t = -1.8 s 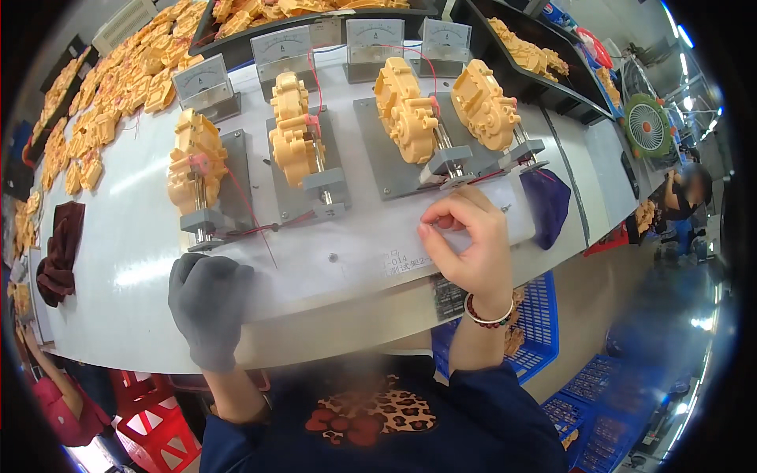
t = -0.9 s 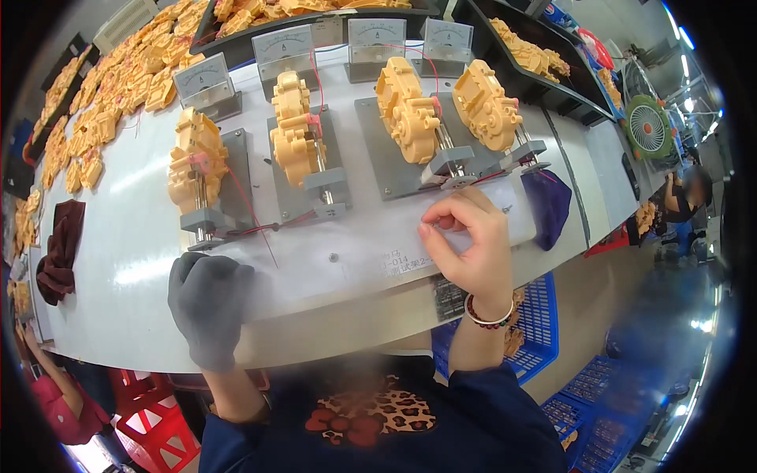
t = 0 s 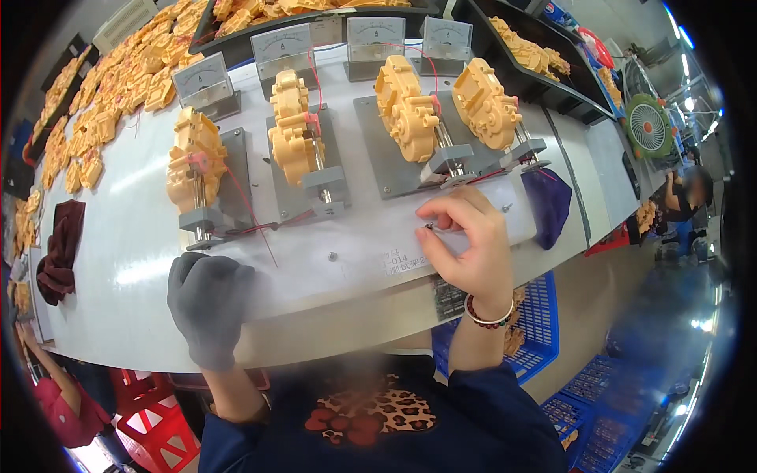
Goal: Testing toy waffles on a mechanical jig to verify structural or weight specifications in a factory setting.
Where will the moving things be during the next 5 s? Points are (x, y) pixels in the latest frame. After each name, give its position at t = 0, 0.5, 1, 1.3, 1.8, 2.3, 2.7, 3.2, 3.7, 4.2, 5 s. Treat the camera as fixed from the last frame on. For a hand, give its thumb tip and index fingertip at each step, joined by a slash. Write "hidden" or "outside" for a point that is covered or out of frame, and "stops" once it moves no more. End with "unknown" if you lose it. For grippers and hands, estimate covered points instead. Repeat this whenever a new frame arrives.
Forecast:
right hand: (427, 231)/(432, 221) (427, 231)/(434, 224) (429, 232)/(434, 224) (430, 231)/(435, 223) (429, 230)/(433, 223) (428, 229)/(433, 222) (428, 227)/(435, 222) (434, 231)/(443, 225) (504, 211)/(509, 201) (375, 272)/(374, 258) (340, 261)/(345, 239)

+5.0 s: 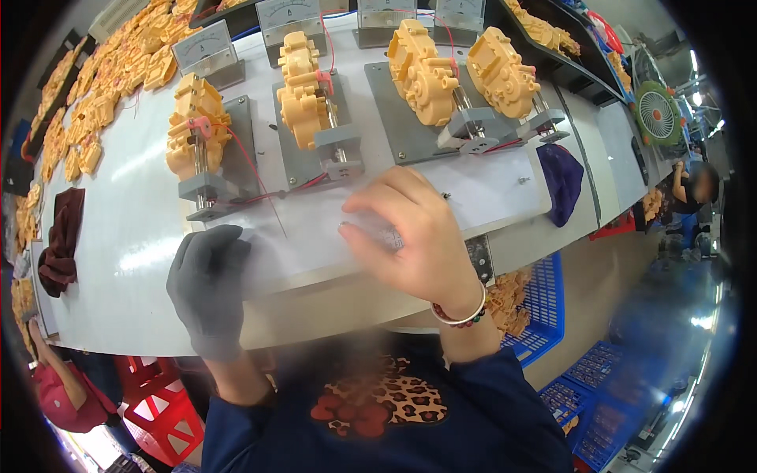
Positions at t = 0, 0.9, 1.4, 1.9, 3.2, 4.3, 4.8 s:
yellow plastic gearbox: (198, 127) (198, 127) (193, 107) hidden hidden hidden hidden
left hand: (239, 249)/(229, 236) (244, 264)/(236, 260) (196, 126)/(195, 106) unknown
right hand: (352, 231)/(357, 207) (288, 272)/(280, 237) (260, 294)/(212, 232) (290, 296)/(270, 227) (348, 221)/(352, 214) (361, 261)/(344, 192) (363, 259)/(342, 189)

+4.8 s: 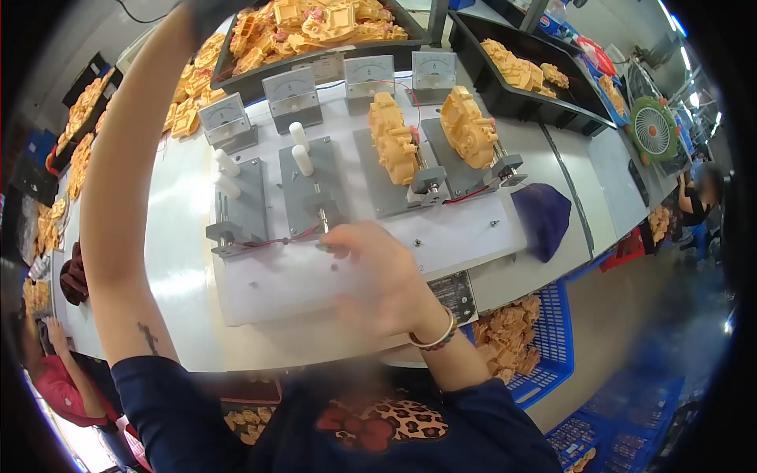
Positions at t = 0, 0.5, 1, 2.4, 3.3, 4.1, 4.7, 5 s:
left hand: outside (277, 251)/(272, 201) (271, 271)/(263, 275) (282, 272)/(273, 276) (283, 275)/(276, 280) outside (298, 294)/(296, 290) (267, 274)/(265, 275)
right hand: (347, 293)/(326, 238) (394, 272)/(408, 231) (424, 248)/(431, 247) (429, 242)/(431, 235) (432, 243)/(437, 214) (432, 267)/(433, 205) (484, 224)/(495, 220) (489, 224)/(496, 225)

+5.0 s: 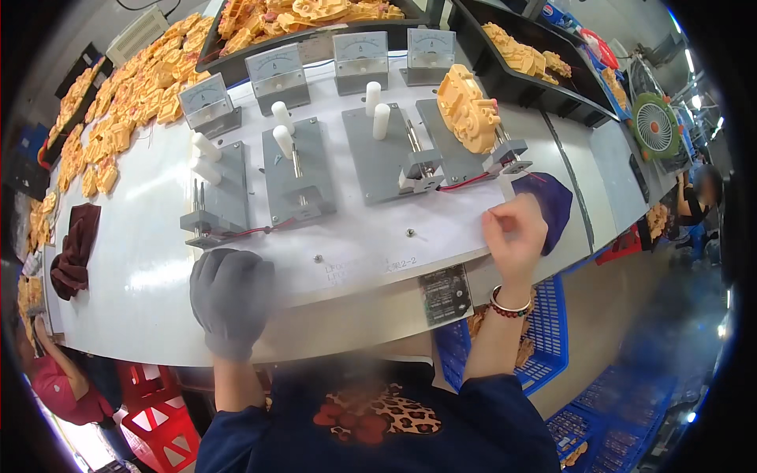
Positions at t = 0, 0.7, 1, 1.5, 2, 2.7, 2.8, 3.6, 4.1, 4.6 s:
yellow plastic gearbox: (468, 110) (468, 110) (468, 110) (468, 110) (472, 125) hidden hidden hidden hidden hidden
left hand: (250, 265)/(247, 266) (253, 266)/(252, 266) (255, 265)/(252, 265) (259, 268)/(256, 264) (492, 115)/(465, 105) outside outside (143, 171)/(127, 150) (63, 278)/(62, 284) unknown
right hand: (487, 213)/(495, 215) (498, 208)/(502, 204) (497, 207)/(498, 205) (496, 209)/(495, 207) (495, 195)/(514, 176) (490, 205)/(516, 163) (492, 204)/(517, 159) (525, 209)/(547, 162) (533, 204)/(557, 164) (523, 202)/(550, 167)

